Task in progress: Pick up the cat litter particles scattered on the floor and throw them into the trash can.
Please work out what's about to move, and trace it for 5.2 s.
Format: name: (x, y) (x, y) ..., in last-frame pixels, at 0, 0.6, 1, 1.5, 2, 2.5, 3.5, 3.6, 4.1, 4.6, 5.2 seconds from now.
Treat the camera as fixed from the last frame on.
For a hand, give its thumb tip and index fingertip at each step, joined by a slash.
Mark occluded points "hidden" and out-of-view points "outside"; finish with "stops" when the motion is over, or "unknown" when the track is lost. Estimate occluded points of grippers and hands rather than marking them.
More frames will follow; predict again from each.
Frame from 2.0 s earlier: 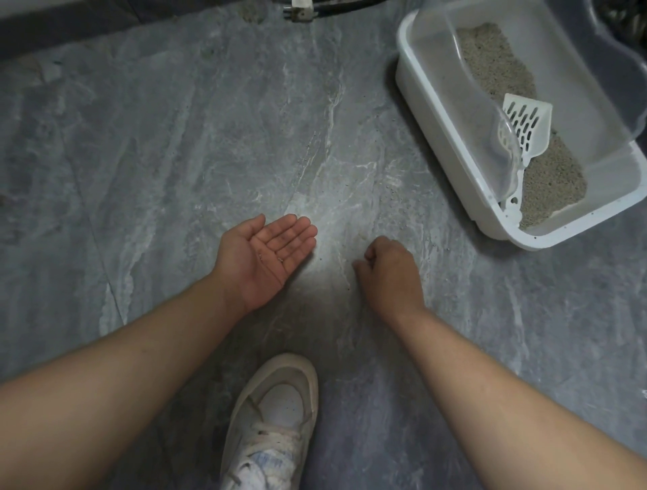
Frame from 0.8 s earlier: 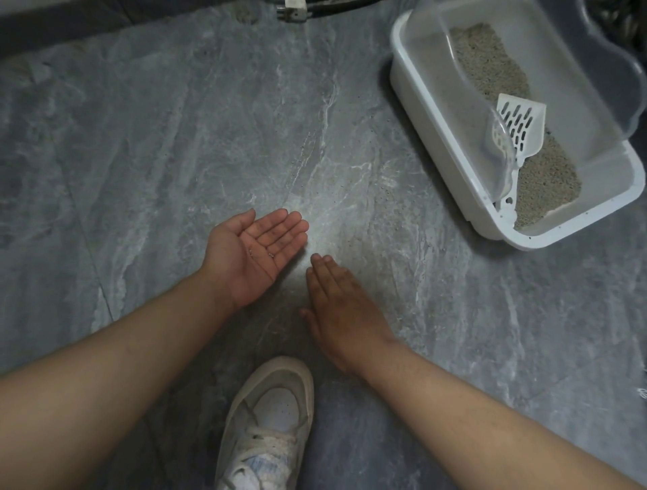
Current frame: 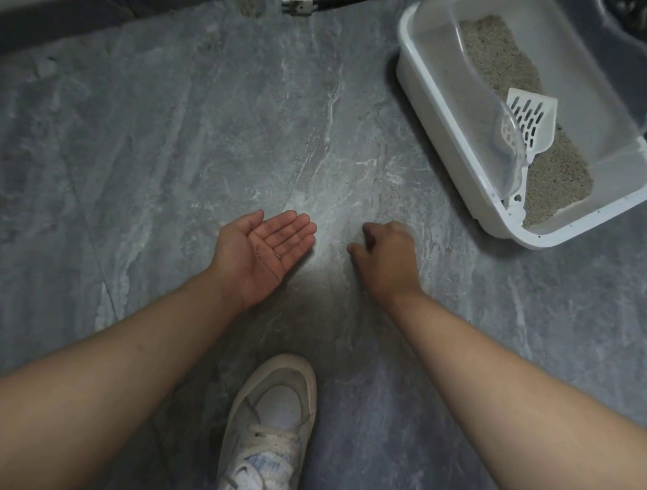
small bunch of cat litter granules: (258, 254) (261, 251) (272, 250) (262, 251) (259, 250) (263, 249) (253, 247) stops
left hand: (267, 217)/(299, 220) (270, 215)/(302, 219) (281, 216)/(311, 218) (272, 217)/(303, 221) (269, 214)/(301, 217) (272, 214)/(304, 218) (264, 212)/(294, 213) (264, 212)/(294, 214) (265, 213)/(297, 215) (279, 218)/(311, 223) (262, 213)/(291, 216)
right hand: (353, 243)/(364, 244) (371, 259)/(366, 254) (323, 242)/(319, 245) (372, 247)/(367, 252) (360, 240)/(362, 259) (352, 247)/(350, 253) (360, 266)/(352, 261) (353, 265)/(349, 263) (362, 255)/(348, 251) (282, 235)/(297, 246) (334, 268)/(342, 235)

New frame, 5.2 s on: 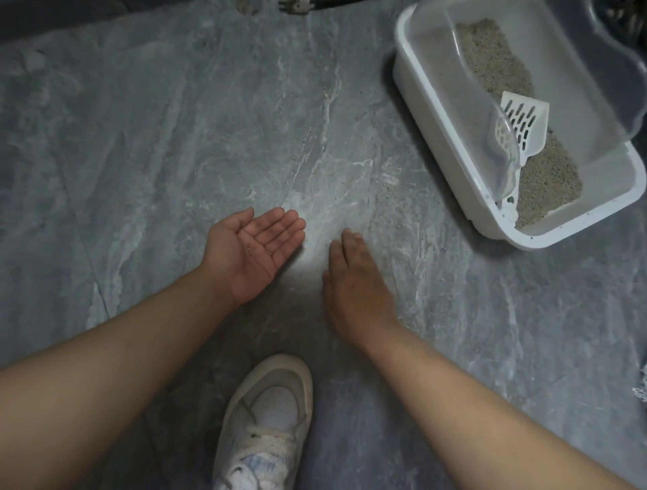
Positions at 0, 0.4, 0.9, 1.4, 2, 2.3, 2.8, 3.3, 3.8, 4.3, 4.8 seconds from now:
small bunch of cat litter granules: (250, 250) (252, 251) (257, 252) (263, 251) (253, 186) hidden hidden hidden hidden hidden hidden
left hand: (259, 213)/(288, 216) (261, 214)/(291, 218) (263, 216)/(294, 220) (274, 215)/(306, 221) (273, 132)/(320, 127) unknown
right hand: (330, 268)/(338, 235) (346, 272)/(334, 259) (361, 271)/(344, 266) (349, 258)/(339, 251) (339, 183)/(336, 149) unknown

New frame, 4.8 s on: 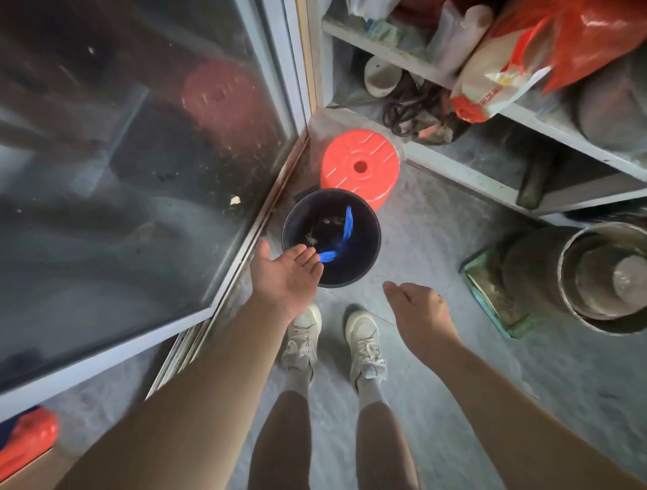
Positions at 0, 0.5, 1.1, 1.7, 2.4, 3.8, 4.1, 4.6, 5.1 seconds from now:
left hand: (269, 237)/(311, 247) (268, 227)/(309, 237) (275, 218)/(318, 231) (337, 228)/(341, 215) (310, 220)/(307, 208) outside unknown
right hand: (390, 284)/(409, 313) (349, 268)/(344, 257) (286, 236)/(285, 230) (337, 205)/(316, 215) (358, 176)/(316, 197) unknown

